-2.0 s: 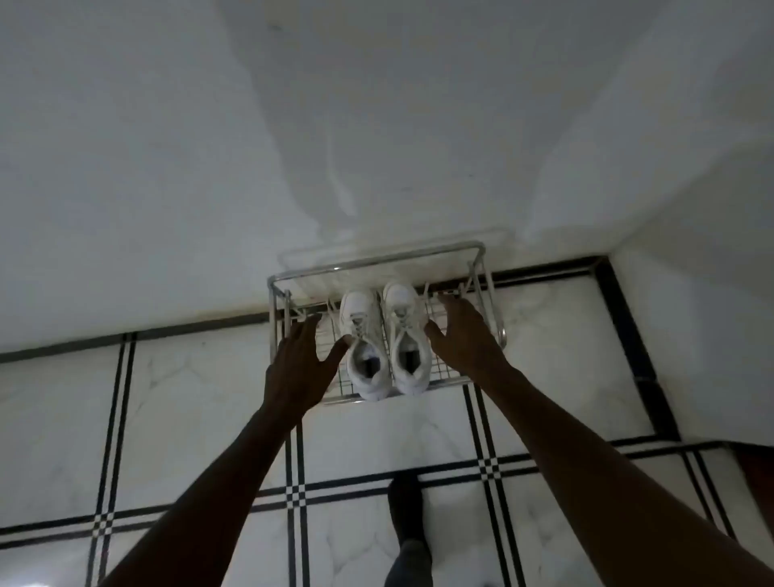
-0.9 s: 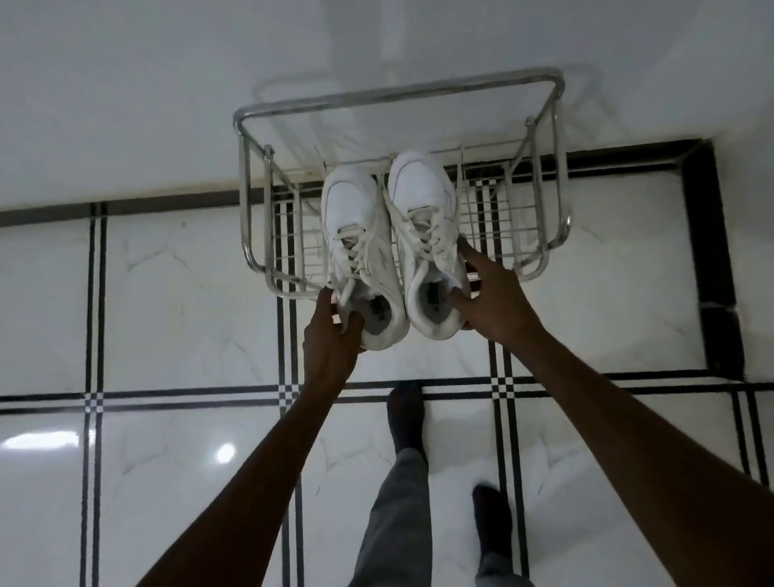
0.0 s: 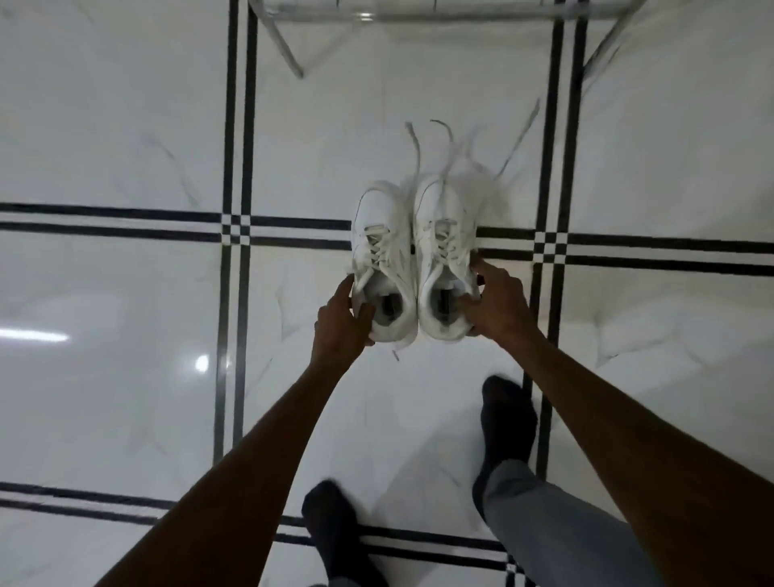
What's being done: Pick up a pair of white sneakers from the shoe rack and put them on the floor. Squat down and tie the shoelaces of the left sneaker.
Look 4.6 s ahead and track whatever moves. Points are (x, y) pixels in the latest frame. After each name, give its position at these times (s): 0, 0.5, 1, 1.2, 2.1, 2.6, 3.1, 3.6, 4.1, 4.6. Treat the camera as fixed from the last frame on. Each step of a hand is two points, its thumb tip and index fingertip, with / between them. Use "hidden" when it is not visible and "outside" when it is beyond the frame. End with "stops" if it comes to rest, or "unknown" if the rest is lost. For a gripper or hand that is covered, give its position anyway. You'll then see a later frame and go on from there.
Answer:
white sneaker: (383, 261) (385, 277) (387, 285) (383, 285) (380, 278) (379, 283) (364, 285) (362, 304) (364, 301) (370, 294)
white sneaker: (444, 257) (443, 271) (452, 271) stops
left hand: (371, 302)/(360, 278) (382, 307)/(362, 283) (381, 292)/(380, 279) (376, 278)/(371, 278) (356, 264)/(353, 256) (347, 243)/(361, 254) (311, 237)/(307, 206) (330, 225)/(357, 220) (336, 230)/(378, 248) (354, 240)/(369, 233)
right hand: (461, 297)/(464, 263) (449, 288)/(461, 266) (390, 276)/(391, 274) (391, 269)/(396, 271) (392, 260)/(398, 247) (384, 244)/(387, 247) (381, 230)/(373, 235) (360, 259)/(343, 275) (356, 268)/(363, 281) (384, 247)/(380, 245)

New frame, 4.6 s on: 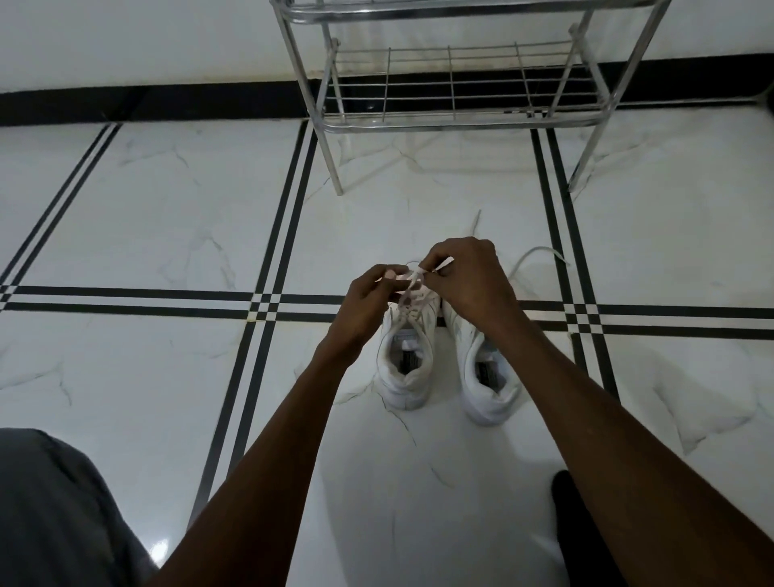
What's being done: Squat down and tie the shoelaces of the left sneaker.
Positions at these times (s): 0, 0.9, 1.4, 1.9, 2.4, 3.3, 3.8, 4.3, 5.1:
left hand: (393, 274)/(406, 274) (381, 265)/(398, 285) (332, 267)/(339, 265) (338, 300)/(355, 312) (404, 302)/(402, 311) (374, 306)/(374, 322) (382, 299)/(383, 316) (387, 298)/(383, 318) (385, 301)/(378, 323)
right hand: (425, 277)/(420, 273) (411, 266)/(415, 266) (477, 240)/(471, 246) (452, 265)/(477, 274) (406, 302)/(420, 318) (449, 306)/(456, 303) (428, 281)/(432, 294) (407, 302)/(423, 313) (410, 299)/(430, 310)

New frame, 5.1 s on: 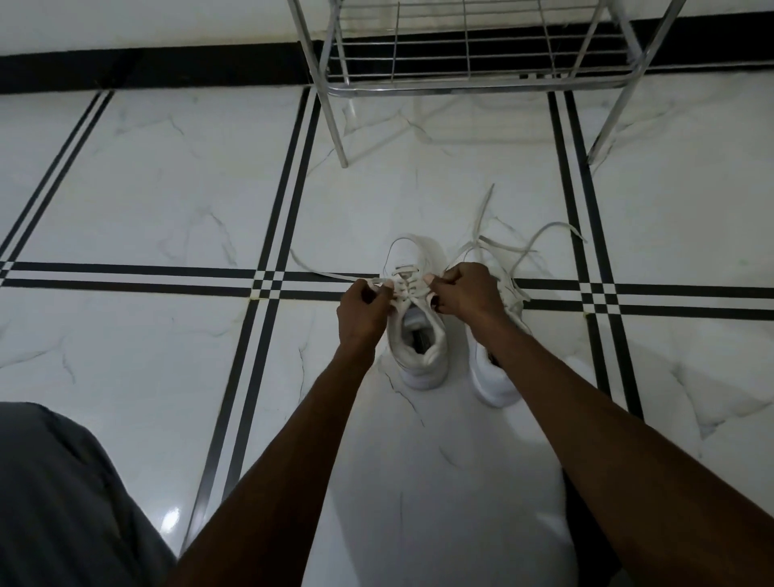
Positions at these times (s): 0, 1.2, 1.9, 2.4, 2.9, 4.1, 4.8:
left hand: (393, 279)/(386, 301) (371, 301)/(360, 266) (376, 277)/(384, 297) (380, 259)/(398, 266) (398, 274)/(393, 266) (395, 281)/(406, 259) (339, 310)/(353, 306)
right hand: (420, 276)/(440, 288) (440, 308)/(438, 303) (434, 266)/(450, 292) (424, 257)/(410, 255) (412, 271)/(413, 270) (411, 269)/(412, 264) (471, 289)/(481, 284)

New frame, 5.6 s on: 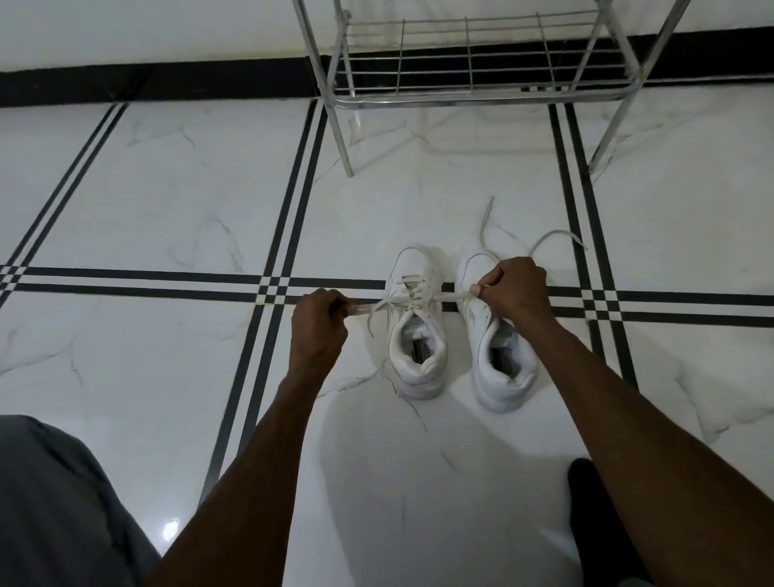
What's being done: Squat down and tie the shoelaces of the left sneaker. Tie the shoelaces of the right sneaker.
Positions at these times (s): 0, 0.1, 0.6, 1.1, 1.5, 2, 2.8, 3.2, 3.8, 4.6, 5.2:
white sneaker: (416, 321) (416, 321) (414, 321) (415, 322) (416, 322) (383, 317) (411, 303) stops
white sneaker: (495, 330) (495, 330) (495, 330) (495, 330) (495, 330) (495, 330) (515, 328) stops
left hand: (341, 308)/(349, 310) (343, 313)/(350, 314) (397, 307)/(399, 295) (378, 331)/(386, 325) (383, 319)/(387, 323) (352, 284)/(367, 296) (494, 297)/(478, 322) (495, 308)/(491, 310) (466, 297)/(468, 299) (478, 234)/(486, 252) (472, 242)/(489, 270)
right hand: (472, 289)/(479, 291) (472, 291)/(479, 292) (442, 308)/(432, 307) (448, 302)/(442, 308) (447, 308)/(447, 319) (401, 310)/(400, 310) (527, 295)/(524, 320) (505, 305)/(509, 315) (511, 304)/(517, 297) (477, 284)/(465, 290) (503, 280)/(499, 271)

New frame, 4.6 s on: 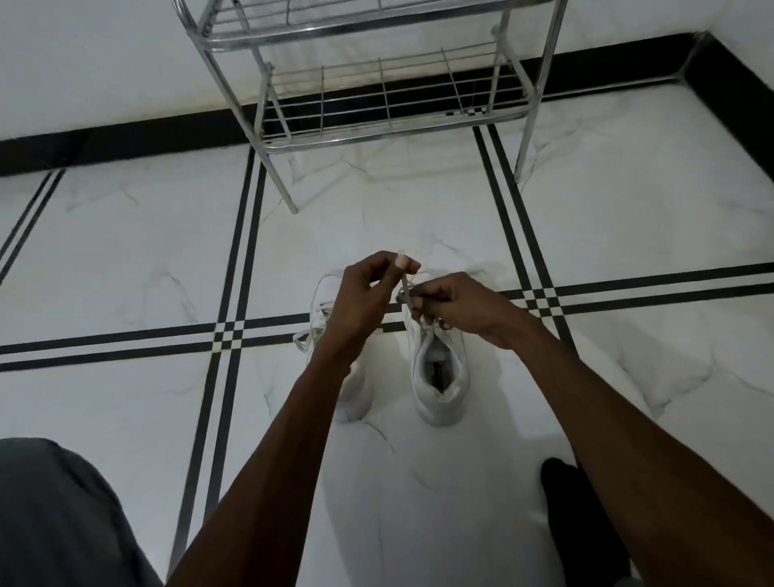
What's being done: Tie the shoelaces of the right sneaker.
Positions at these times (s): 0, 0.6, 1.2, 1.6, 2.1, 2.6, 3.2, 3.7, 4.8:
left hand: (403, 256)/(415, 272) (402, 264)/(426, 287) (366, 277)/(368, 296) (347, 305)/(342, 299) (408, 333)/(411, 337) (380, 358)/(398, 339) (403, 334)/(401, 339) (404, 348)/(404, 343) (406, 277)/(419, 289)
right hand: (412, 303)/(403, 310) (438, 295)/(432, 287) (453, 271)/(452, 282) (474, 304)/(498, 321) (454, 324)/(452, 325) (467, 329)/(460, 328) (459, 333)/(463, 334) (474, 330)/(469, 331) (446, 280)/(432, 276)

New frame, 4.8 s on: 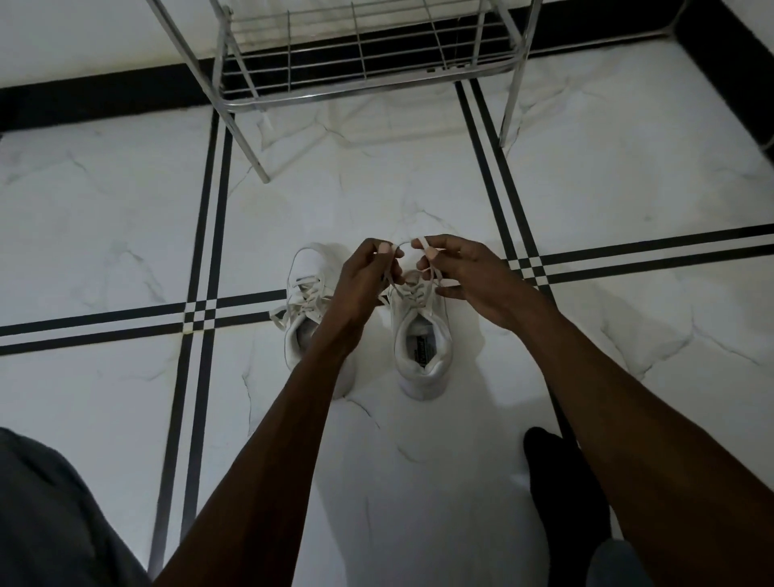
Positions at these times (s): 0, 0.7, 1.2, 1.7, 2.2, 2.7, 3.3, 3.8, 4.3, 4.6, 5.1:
white sneaker: (420, 322) (422, 322) (422, 323) (422, 321) (420, 319) (417, 319) (416, 319) (416, 318) (416, 318) (416, 319) (386, 310)
left hand: (387, 248)/(400, 261) (396, 278)/(399, 263) (397, 277)/(383, 253) (393, 266)/(401, 254) (385, 286)/(395, 280) (349, 323)/(356, 313) (377, 303)/(384, 284) (369, 321)/(381, 322) (377, 311)/(382, 313) (330, 284)/(312, 270) (325, 331)/(307, 323)
right hand: (430, 251)/(414, 247) (417, 275)/(416, 271) (413, 267)/(409, 266) (428, 277)/(428, 273) (441, 280)/(451, 277) (475, 289)/(487, 303) (450, 299)/(443, 277) (460, 304)/(449, 298) (454, 306)/(450, 307) (431, 347)/(433, 321) (391, 330)/(408, 312)

